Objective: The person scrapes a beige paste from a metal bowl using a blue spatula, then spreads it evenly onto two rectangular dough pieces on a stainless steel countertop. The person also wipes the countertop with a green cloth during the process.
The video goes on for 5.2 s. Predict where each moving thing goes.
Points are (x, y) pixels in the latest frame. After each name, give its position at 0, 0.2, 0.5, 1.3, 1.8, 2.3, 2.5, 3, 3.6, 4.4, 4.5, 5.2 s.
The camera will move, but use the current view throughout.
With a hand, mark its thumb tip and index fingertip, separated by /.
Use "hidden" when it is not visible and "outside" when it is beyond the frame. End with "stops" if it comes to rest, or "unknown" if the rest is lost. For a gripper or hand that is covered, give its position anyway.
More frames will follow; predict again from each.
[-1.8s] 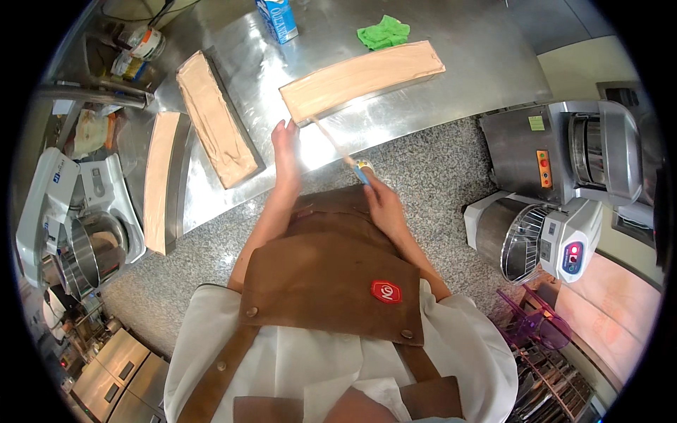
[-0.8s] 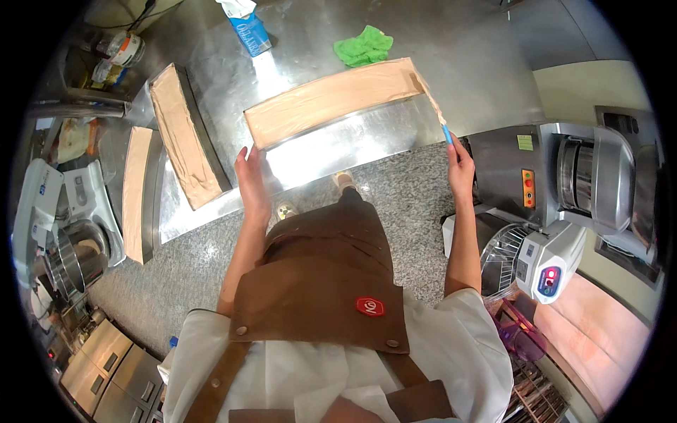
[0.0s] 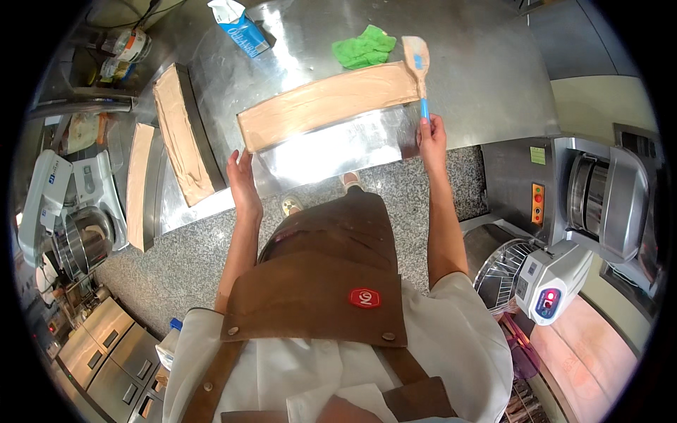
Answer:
blue-handled spatula: (421, 82) (423, 96) (445, 121) (406, 145) (411, 134) (422, 100) (408, 89) (424, 140) (423, 123) (447, 137) (441, 125) (360, 144)
right hand: (424, 118)/(420, 121) (423, 131)/(421, 132) (439, 154)/(436, 153) (406, 182)/(396, 185) (413, 172)/(409, 177) (426, 137)/(418, 133) (419, 124)/(414, 120) (435, 178)/(437, 173) (420, 156)/(419, 155) (438, 172)/(440, 169) (441, 165)/(449, 154) (375, 183)/(378, 163)

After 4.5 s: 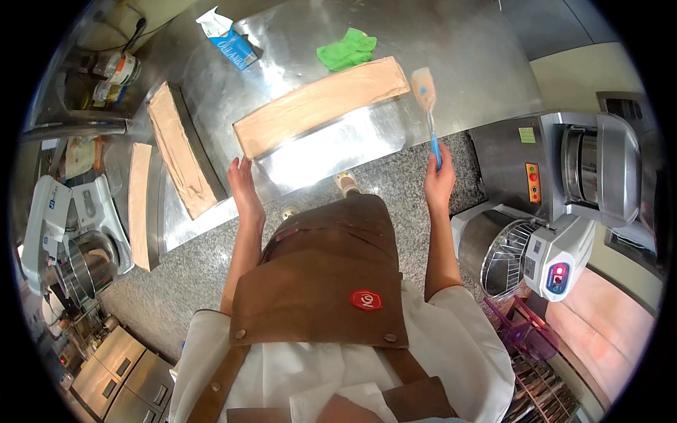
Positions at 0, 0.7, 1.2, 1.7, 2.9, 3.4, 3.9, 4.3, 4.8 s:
blue-handled spatula: (429, 114) (354, 140) (434, 122) (386, 144) (428, 114) (430, 125) (436, 115) (406, 111) (382, 92)
long metal pan filled with beige paste: (320, 102) (320, 102) (320, 102) (320, 102) (306, 115) stops
left hand: (231, 166)/(237, 157) (233, 164)/(241, 156) (233, 164)/(240, 156) (234, 164)/(240, 155) (201, 147)/(205, 145) (252, 180)/(250, 175) (289, 192)/(291, 180) (338, 190)/(336, 182) (379, 172)/(373, 165)
right hand: (434, 152)/(440, 141) (373, 176)/(373, 156) (435, 164)/(437, 152) (397, 188)/(399, 174) (442, 149)/(438, 148) (451, 154)/(449, 148) (464, 144)/(459, 136) (443, 122)/(436, 111) (416, 108)/(409, 103)

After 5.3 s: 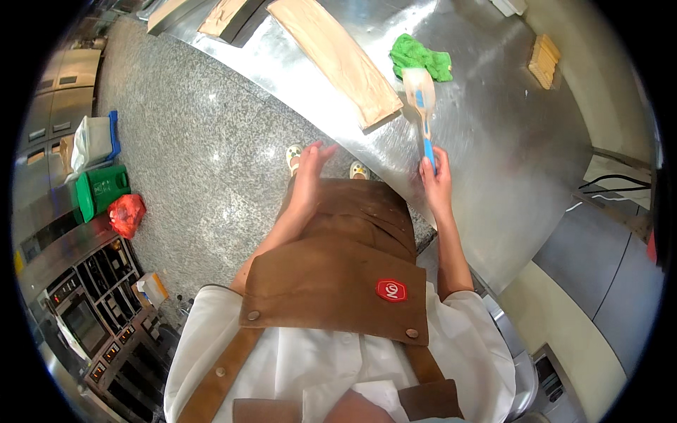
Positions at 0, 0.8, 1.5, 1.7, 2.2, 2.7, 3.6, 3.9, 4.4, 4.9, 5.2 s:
blue-handled spatula: (424, 118) (401, 99) (417, 97) (389, 92) (403, 125) (438, 121) (432, 127) (422, 77) (367, 102) outside outside
long metal pan filled with beige paste: (338, 56) (338, 56) (338, 56) (338, 56) (338, 56) (338, 56) (338, 56) (338, 56) (314, 69) (308, 75) (301, 75)
right hand: (423, 160)/(425, 151) (417, 138)/(418, 128) (426, 141)/(426, 136) (403, 126)/(404, 113) (424, 160)/(427, 144) (452, 163)/(450, 154) (444, 174)/(442, 163) (434, 117)/(428, 112) (386, 127)/(378, 124) outside outside

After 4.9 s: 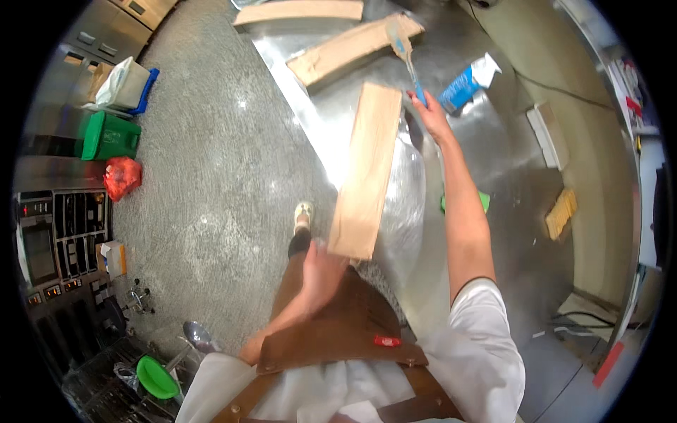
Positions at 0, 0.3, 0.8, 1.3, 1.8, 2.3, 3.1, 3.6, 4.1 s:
blue-handled spatula: (407, 61) (406, 59) (488, 208) (475, 252) (439, 221) (393, 202) (375, 197) (381, 195) (375, 203)
long metal pan filled with beige paste: (367, 169) (363, 169) (375, 188) (431, 192) (429, 190) stops
left hand: (313, 242)/(338, 236) (292, 233)/(325, 230) (267, 155)/(294, 163) (337, 145)/(353, 151) (335, 153)/(355, 159) stops
right hand: (413, 97)/(410, 96) (410, 95)/(405, 93) (463, 225)/(459, 219) (458, 278)/(464, 272) (421, 256)/(432, 248) (379, 241)/(392, 230) (364, 239)/(376, 229) (365, 233)/(378, 223) (359, 240)/(375, 231)

